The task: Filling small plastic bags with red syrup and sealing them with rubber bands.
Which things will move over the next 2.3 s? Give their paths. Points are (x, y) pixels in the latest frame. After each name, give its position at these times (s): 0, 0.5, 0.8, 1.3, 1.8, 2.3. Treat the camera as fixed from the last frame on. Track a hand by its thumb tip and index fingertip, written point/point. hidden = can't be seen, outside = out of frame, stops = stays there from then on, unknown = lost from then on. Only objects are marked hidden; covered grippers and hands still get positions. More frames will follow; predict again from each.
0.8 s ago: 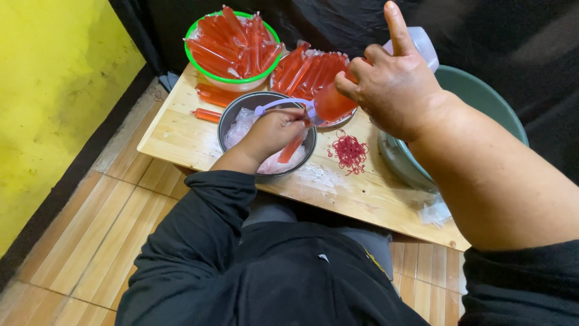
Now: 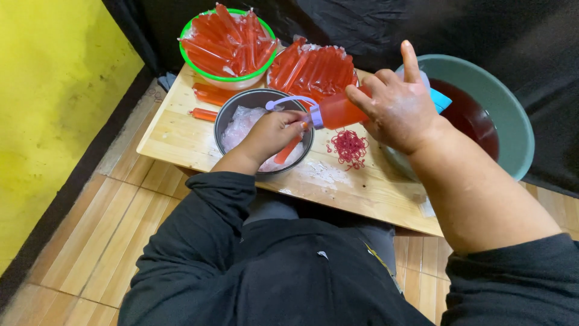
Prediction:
squeeze bottle with purple cap: (362, 101) (381, 171) (399, 186) (410, 185) stops
small plastic bag of red syrup: (289, 147) (290, 136) (298, 127) (337, 153) (342, 187) (338, 186)
left hand: (304, 124)/(310, 121) (297, 112)/(304, 106) (297, 103)/(302, 98) (352, 131)/(357, 126) (343, 179)/(346, 174) (336, 177)/(345, 164)
right hand: (375, 106)/(353, 90) (368, 180)/(392, 163) (386, 192)/(418, 184) (393, 208)/(396, 199) (348, 187)/(351, 182) (348, 182)/(345, 182)

